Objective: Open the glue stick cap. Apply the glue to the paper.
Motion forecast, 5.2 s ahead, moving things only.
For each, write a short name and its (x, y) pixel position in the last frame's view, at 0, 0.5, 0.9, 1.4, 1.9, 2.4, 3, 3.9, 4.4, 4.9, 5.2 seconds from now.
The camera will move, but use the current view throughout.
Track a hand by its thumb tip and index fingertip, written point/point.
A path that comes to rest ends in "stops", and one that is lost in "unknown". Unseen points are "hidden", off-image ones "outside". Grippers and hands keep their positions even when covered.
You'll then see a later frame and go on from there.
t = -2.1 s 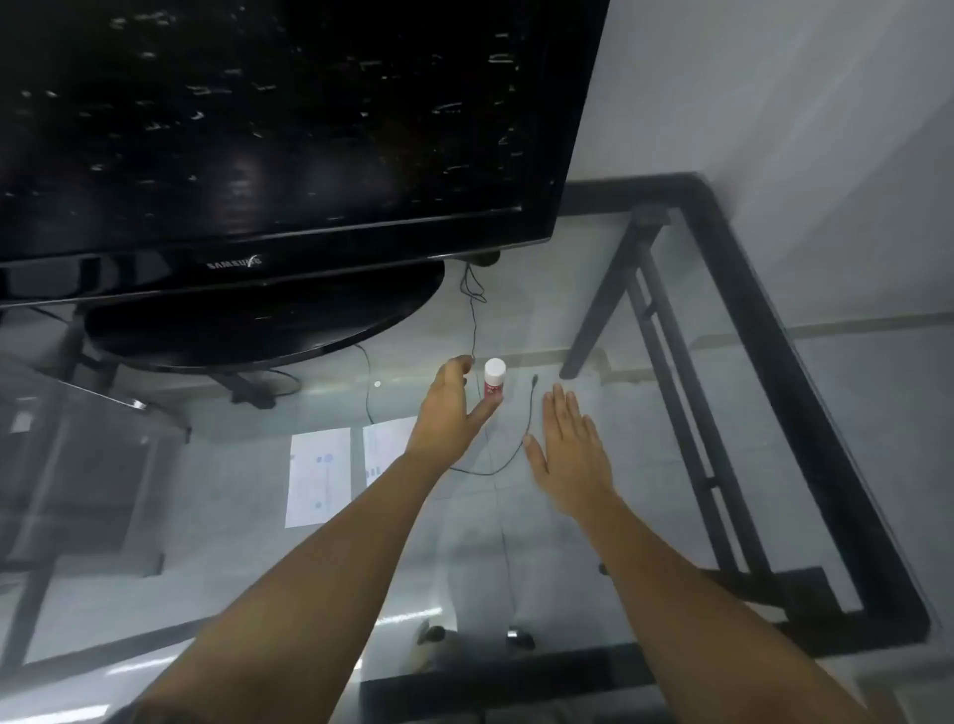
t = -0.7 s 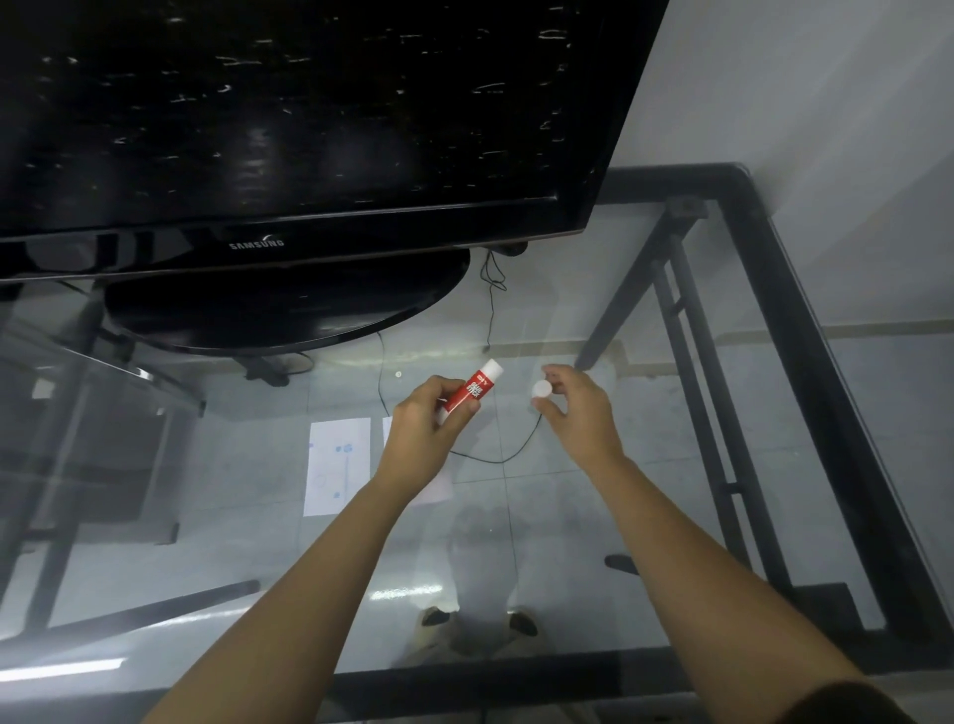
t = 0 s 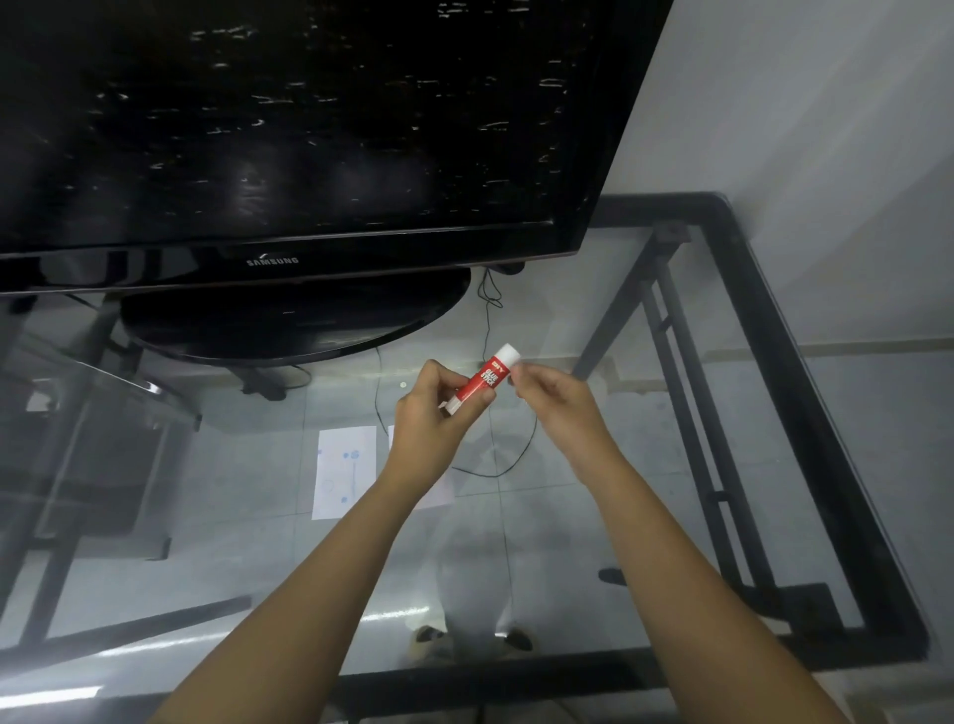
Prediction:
red and white glue stick: (481, 381) (481, 377) (474, 370) (473, 368) (468, 366) (464, 363) (422, 368) (392, 461) (419, 496) (424, 482) (442, 489)
left hand: (491, 391)/(467, 391) (451, 390)/(457, 405) (434, 375)/(449, 384) (437, 374)/(447, 387) (434, 380)/(443, 389) (431, 381)/(431, 383) (401, 402)/(395, 382) (359, 442)/(374, 450) (442, 512)/(436, 492) (441, 495)/(433, 483) (455, 503)/(449, 484)
right hand: (509, 366)/(501, 373) (492, 358)/(489, 361) (494, 353)/(490, 359) (491, 348)/(488, 357) (484, 348)/(483, 354) (480, 347)/(481, 351) (445, 402)/(463, 360) (489, 513)/(488, 456) (487, 523)/(486, 457) stops

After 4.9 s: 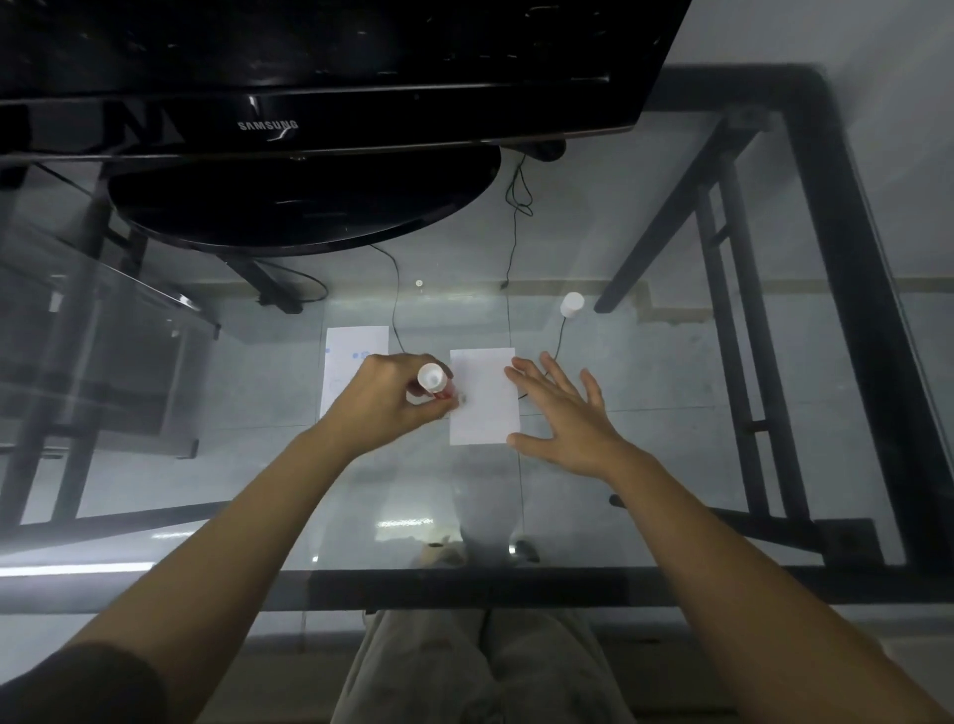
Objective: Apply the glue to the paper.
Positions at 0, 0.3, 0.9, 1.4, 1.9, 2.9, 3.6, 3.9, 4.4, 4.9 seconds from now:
red and white glue stick: (440, 385) (458, 394) (459, 356) (473, 381) (476, 398) (482, 326) (511, 338) (502, 375) (482, 308) (422, 358)
left hand: (458, 400)/(449, 387) (473, 410)/(466, 390) (476, 373)/(465, 354) (489, 406)/(484, 383) (493, 417)/(484, 396) (494, 348)/(477, 335) (523, 363)/(512, 346) (515, 401)/(507, 384) (504, 329)/(491, 313) (415, 358)/(410, 364)
right hand: (506, 434)/(509, 365) (506, 434)/(509, 365) (509, 437)/(511, 368) (505, 433)/(508, 364) (505, 435)/(508, 364) (507, 432)/(551, 345) (507, 434)/(550, 348) (506, 434)/(550, 348) (507, 436)/(551, 349) (506, 435)/(512, 356)

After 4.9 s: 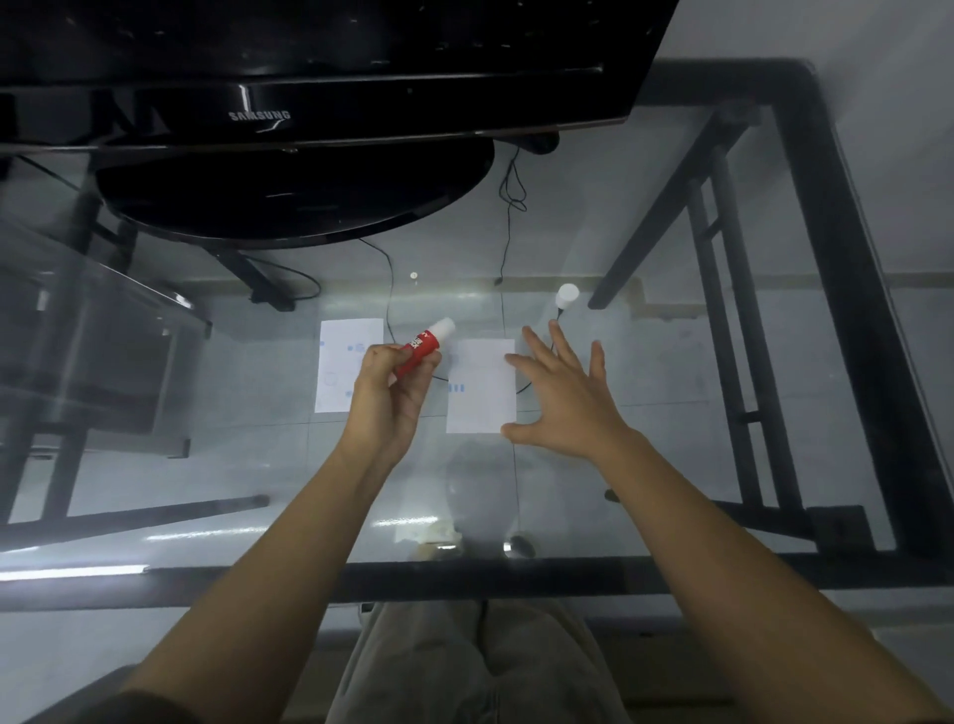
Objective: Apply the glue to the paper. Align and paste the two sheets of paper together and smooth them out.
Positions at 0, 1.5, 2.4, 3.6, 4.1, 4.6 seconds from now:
red and white glue stick: (417, 349) (531, 264) stops
white paper sheet with small blue marks: (481, 385) (490, 378) (571, 397) (596, 387) (507, 384) (497, 395)
white paper sheet with blue diagram: (344, 363) (344, 363) (475, 395) (500, 390) hidden hidden
left hand: (410, 350)/(406, 355) (438, 299)/(443, 266) (476, 404)/(468, 362) (493, 379)/(484, 343) (487, 345)/(487, 353) (469, 359)/(467, 360)
right hand: (502, 426)/(507, 347) (500, 390)/(522, 337) (573, 409)/(613, 344) (586, 399)/(589, 390) (482, 431)/(513, 363) (525, 365)/(526, 368)

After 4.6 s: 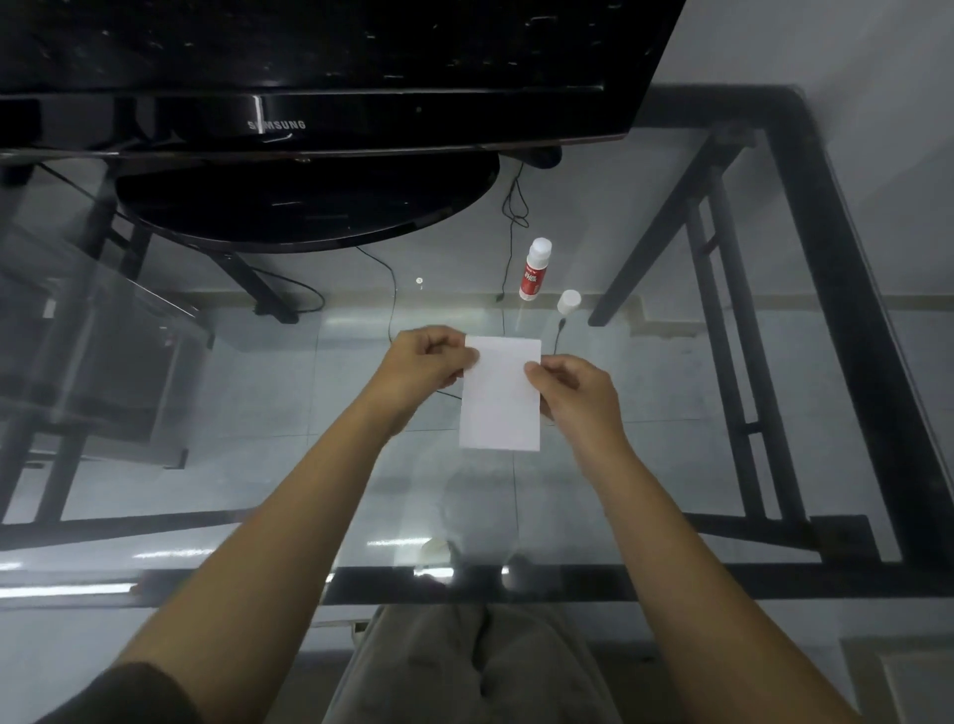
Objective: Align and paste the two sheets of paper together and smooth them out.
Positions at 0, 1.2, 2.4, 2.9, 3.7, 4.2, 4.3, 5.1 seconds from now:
left hand: (473, 360)/(472, 360) (469, 363)/(463, 355) (477, 406)/(463, 351) (484, 429)/(482, 362) (481, 399)/(470, 353) stops
right hand: (529, 366)/(529, 369) (524, 365)/(529, 365) (510, 399)/(513, 349) (509, 400)/(513, 347) (509, 401)/(515, 348) (513, 439)/(522, 378) (499, 457)/(508, 396) (534, 438)/(538, 381)

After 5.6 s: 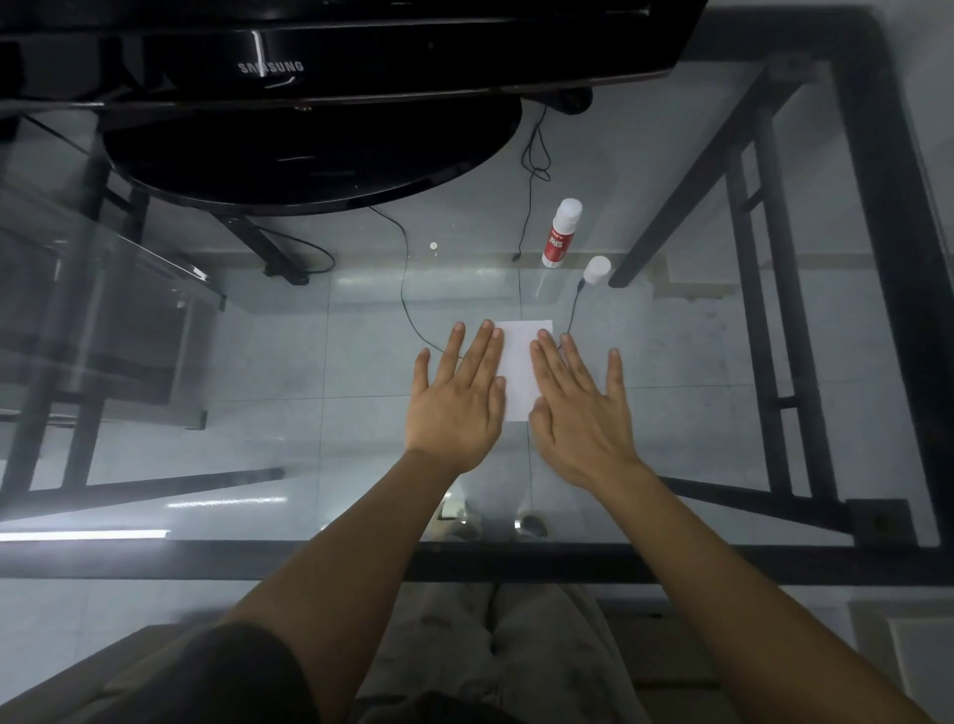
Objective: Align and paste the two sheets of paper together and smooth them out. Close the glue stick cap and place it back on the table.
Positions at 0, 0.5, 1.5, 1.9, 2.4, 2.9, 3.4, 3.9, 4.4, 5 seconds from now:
red and white glue stick: (560, 234) (560, 234) (560, 234) (560, 234) (560, 234) (560, 234) (560, 234) (561, 235) (544, 248) (586, 253)
left hand: (496, 377)/(488, 326) (497, 376)/(489, 325) (498, 377)/(490, 326) (511, 405)/(521, 350) (509, 375)/(508, 316) (506, 414)/(488, 327) (513, 329)/(482, 264) (570, 253)/(547, 235) (549, 271)/(518, 269) (561, 306)/(538, 284)
right hand: (532, 393)/(538, 334) (569, 418)/(535, 371) (554, 382)/(549, 319) (546, 406)/(550, 322) (545, 403)/(551, 320) (542, 403)/(551, 319) (579, 361)/(600, 309) (590, 361)/(626, 308) (611, 274)/(595, 281) (613, 222)/(604, 238)

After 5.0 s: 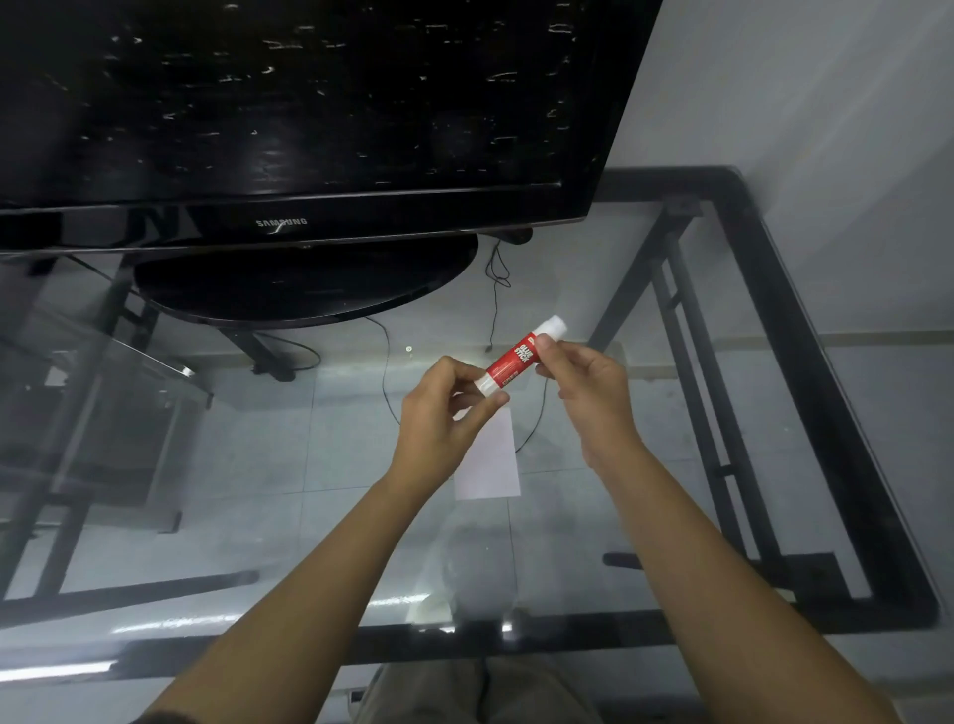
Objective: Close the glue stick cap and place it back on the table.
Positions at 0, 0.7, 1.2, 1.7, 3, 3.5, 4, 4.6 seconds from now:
red and white glue stick: (519, 357) (510, 348) (504, 354) (499, 348) (470, 344) (482, 351) (494, 340) (539, 376)
white glue stick cap: (543, 365) (543, 365) (543, 365) (543, 365) (519, 326) (519, 327) (531, 313) (548, 357)
left hand: (506, 397)/(486, 381) (473, 357)/(483, 389) (463, 349)/(487, 401) (467, 349)/(463, 397) (459, 378)/(439, 363) (466, 381)/(452, 353) (482, 370)/(465, 343) (431, 413)/(406, 378)
right hand: (539, 334)/(534, 344) (535, 328)/(527, 335) (534, 332)/(526, 339) (529, 326)/(525, 332) (527, 334)/(524, 316) (526, 335)/(520, 308) (508, 325)/(505, 320) (531, 377)/(536, 365)

